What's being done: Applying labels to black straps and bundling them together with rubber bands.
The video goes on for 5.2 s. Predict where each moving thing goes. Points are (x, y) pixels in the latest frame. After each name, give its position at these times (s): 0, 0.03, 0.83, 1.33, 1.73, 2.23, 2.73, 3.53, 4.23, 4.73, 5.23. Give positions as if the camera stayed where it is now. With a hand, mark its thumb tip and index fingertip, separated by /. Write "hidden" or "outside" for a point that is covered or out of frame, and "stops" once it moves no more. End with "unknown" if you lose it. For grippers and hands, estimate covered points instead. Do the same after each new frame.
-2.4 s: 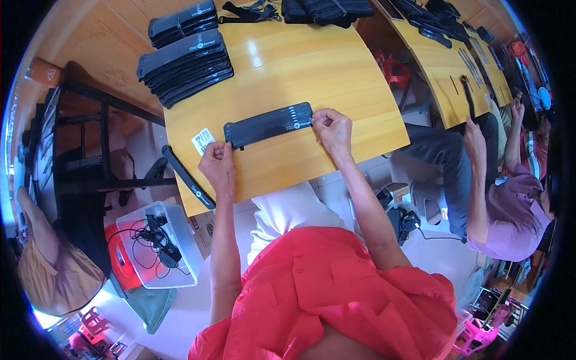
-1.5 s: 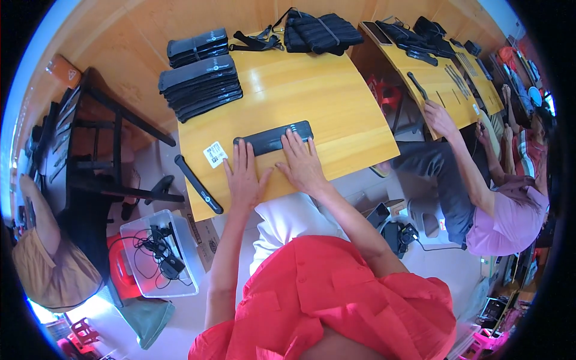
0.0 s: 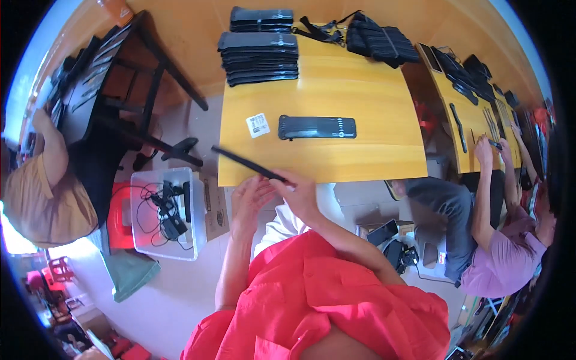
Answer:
thin stack of black straps: (252, 166) (253, 164) (289, 136) (289, 134) (292, 135) (304, 146) (307, 146) (301, 229) (249, 157) (243, 150) (243, 150)
black strap with white logo: hidden hidden hidden hidden hidden hidden hidden (456, 109) (418, 157) (364, 195) (333, 175)
left hand: (251, 177)/(260, 175) (255, 175)/(263, 174) (316, 164)/(317, 158) (320, 164)/(320, 160) (322, 166)/(322, 160) (329, 181)/(331, 172) (327, 182)/(330, 172) (266, 264)/(276, 258) (259, 182)/(253, 175) (307, 187)/(293, 152) (294, 185)/(297, 185)
right hand: (269, 187)/(267, 177) (273, 185)/(271, 176) (335, 179)/(333, 171) (338, 177)/(335, 171) (339, 174)/(338, 171) (346, 174)/(346, 167) (335, 191)/(337, 181) (481, 129)/(480, 128) (448, 151)/(447, 145) (384, 189)/(381, 176) (378, 168)/(377, 160)

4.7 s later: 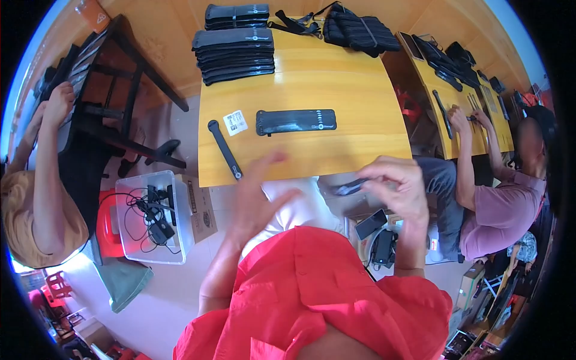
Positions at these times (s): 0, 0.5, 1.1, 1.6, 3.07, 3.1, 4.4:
black strap with white logo: (347, 188) (314, 169) (298, 141) (297, 134) stops
left hand: (288, 182)/(271, 148) (275, 181)/(279, 181) (257, 142)/(258, 140) (256, 137)/(255, 134) stops
right hand: (368, 181)/(364, 167) (362, 159)/(360, 152) (338, 137)/(339, 134) (336, 131)/(337, 128) stops

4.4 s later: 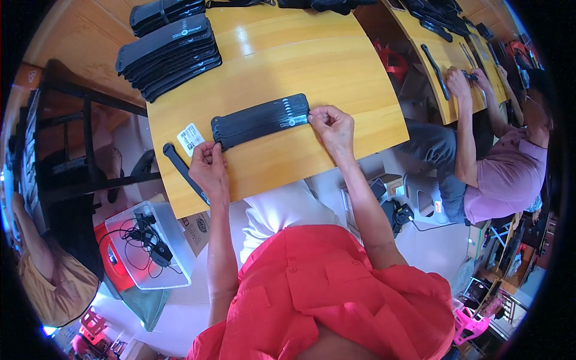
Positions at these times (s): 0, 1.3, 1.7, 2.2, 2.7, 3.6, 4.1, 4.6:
black strap with white logo: (265, 131) (263, 132) (264, 134) (264, 133) (264, 135) (264, 139) (265, 142) (262, 153)
left hand: (217, 144)/(216, 145) (217, 144)/(216, 145) (218, 145)/(216, 146) (217, 144)/(216, 146) (218, 143)/(217, 145) (216, 143)/(215, 144) (216, 142)/(214, 144) (229, 149)/(207, 134)

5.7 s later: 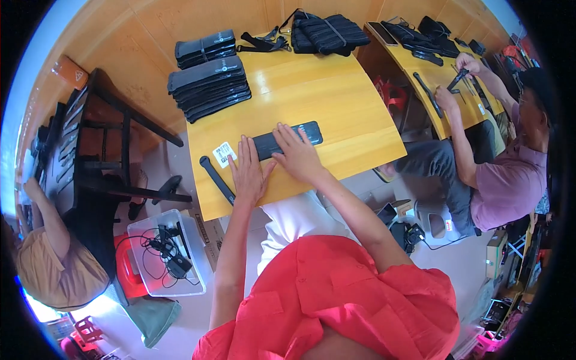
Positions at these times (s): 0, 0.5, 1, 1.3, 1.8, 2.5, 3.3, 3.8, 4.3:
thin stack of black straps: (218, 181) (218, 181) (219, 181) (230, 191) (245, 171) (251, 171) (251, 179) (305, 203) (239, 216)
black strap with white logo: hidden hidden hidden hidden hidden hidden hidden (327, 197) (415, 86)
right hand: (275, 155)/(277, 130) (299, 153)/(305, 130) (249, 213)/(232, 202) (257, 219)/(247, 197) (298, 209)/(292, 199) (307, 201)/(301, 197) (305, 196)/(300, 192) (346, 173)/(344, 172) (426, 95)/(425, 88)

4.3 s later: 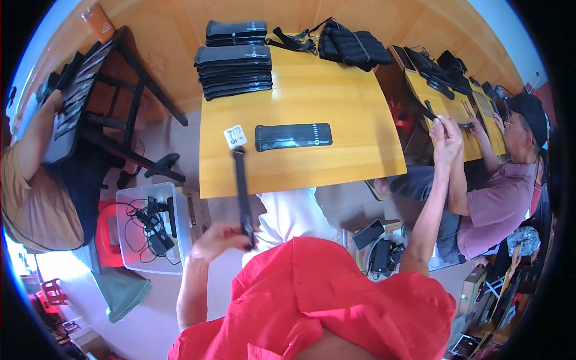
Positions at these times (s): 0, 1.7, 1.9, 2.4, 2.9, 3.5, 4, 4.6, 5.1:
thin stack of black straps: (243, 196) (219, 162) stops
black strap with white logo: (429, 110) (309, 188) (300, 176) (294, 154) stops
left hand: (250, 239)/(256, 232) (291, 202)/(291, 200) (263, 182)/(265, 182) (256, 156)/(257, 154) (257, 155)/(255, 152) stops
right hand: (438, 120)/(438, 114) (347, 178)/(345, 167) (341, 171)/(341, 163) (331, 151)/(331, 148) stops

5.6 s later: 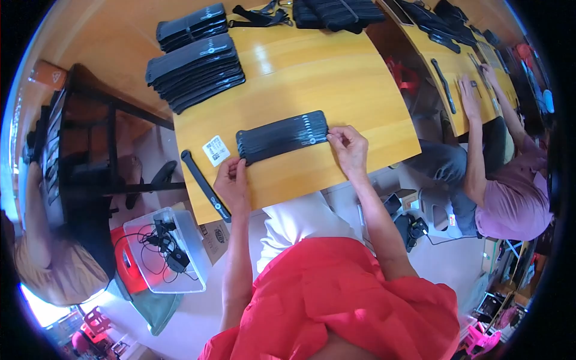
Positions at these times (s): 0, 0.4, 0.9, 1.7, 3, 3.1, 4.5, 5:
left hand: (242, 162)/(239, 160) (243, 162)/(240, 161) (241, 163)/(239, 162) (241, 162)/(239, 162) (242, 160)/(239, 159) (243, 160)/(240, 160) (288, 167)/(264, 139) (284, 160)/(246, 135)

